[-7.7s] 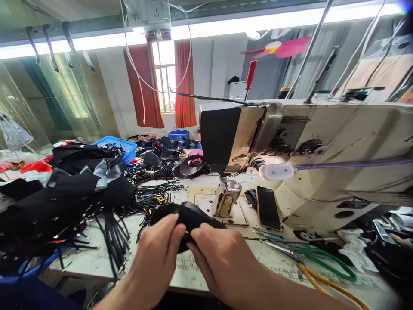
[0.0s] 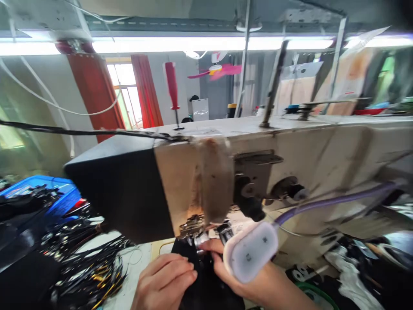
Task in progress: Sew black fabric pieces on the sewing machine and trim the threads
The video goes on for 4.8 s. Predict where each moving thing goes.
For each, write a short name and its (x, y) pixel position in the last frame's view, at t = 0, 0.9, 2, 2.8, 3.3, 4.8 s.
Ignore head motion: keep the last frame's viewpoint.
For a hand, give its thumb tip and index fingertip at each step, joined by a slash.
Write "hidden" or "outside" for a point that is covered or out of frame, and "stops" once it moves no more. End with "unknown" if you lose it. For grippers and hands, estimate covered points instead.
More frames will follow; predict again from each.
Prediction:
black fabric piece: (203, 280) (192, 275) (196, 281) (197, 285) (199, 284) (195, 288)
thin black strap with metal tip: hidden hidden (157, 263) (160, 270) (155, 273) (168, 250)
right hand: (217, 253)/(206, 258) (207, 258)/(201, 263) (207, 260)/(201, 263) (210, 265)/(200, 270) (210, 263)/(201, 268) (210, 268)/(201, 274)

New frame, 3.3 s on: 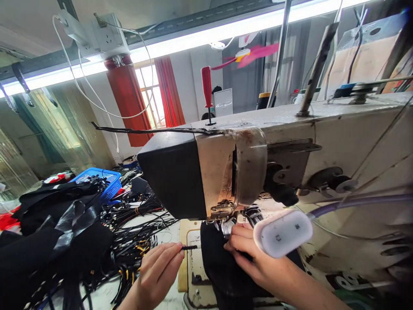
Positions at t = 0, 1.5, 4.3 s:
thin black strap with metal tip: (187, 248) (197, 231) hidden
left hand: (176, 258)/(184, 257) (196, 238)/(195, 237) unknown

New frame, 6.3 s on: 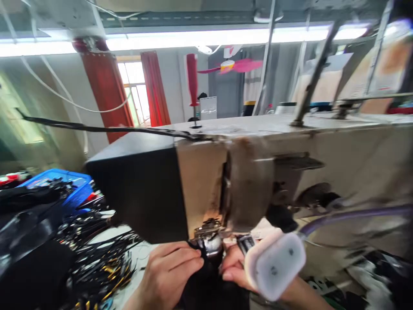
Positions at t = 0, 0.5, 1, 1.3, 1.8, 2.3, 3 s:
black fabric piece: (208, 282) (209, 293) (204, 293) (205, 292) (198, 285) (196, 280) (195, 276)
thin black strap with metal tip: hidden hidden (138, 238) (167, 243) (183, 245) (180, 246) (180, 249)
left hand: (192, 266)/(204, 265) (119, 268)/(113, 273) (136, 245)/(135, 250) (158, 247)/(164, 245) (193, 252)/(194, 249) (191, 244)/(191, 245) (190, 245)/(191, 252)
right hand: (221, 272)/(228, 277) (217, 270)/(212, 273) (216, 272)/(211, 270) (215, 274)/(210, 272) (217, 274)/(205, 272) (219, 272)/(205, 274) (212, 274)/(206, 274)

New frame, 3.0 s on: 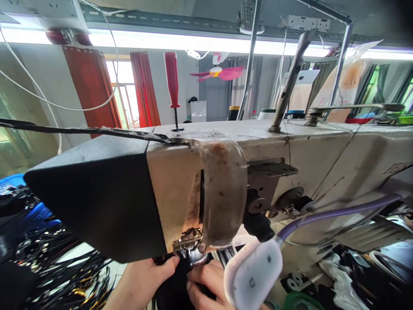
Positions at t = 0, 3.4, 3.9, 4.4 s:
black fabric piece: (177, 288) hidden hidden outside
thin black strap with metal tip: (165, 257) (149, 298) stops
left hand: (173, 254)/(174, 262) outside outside outside

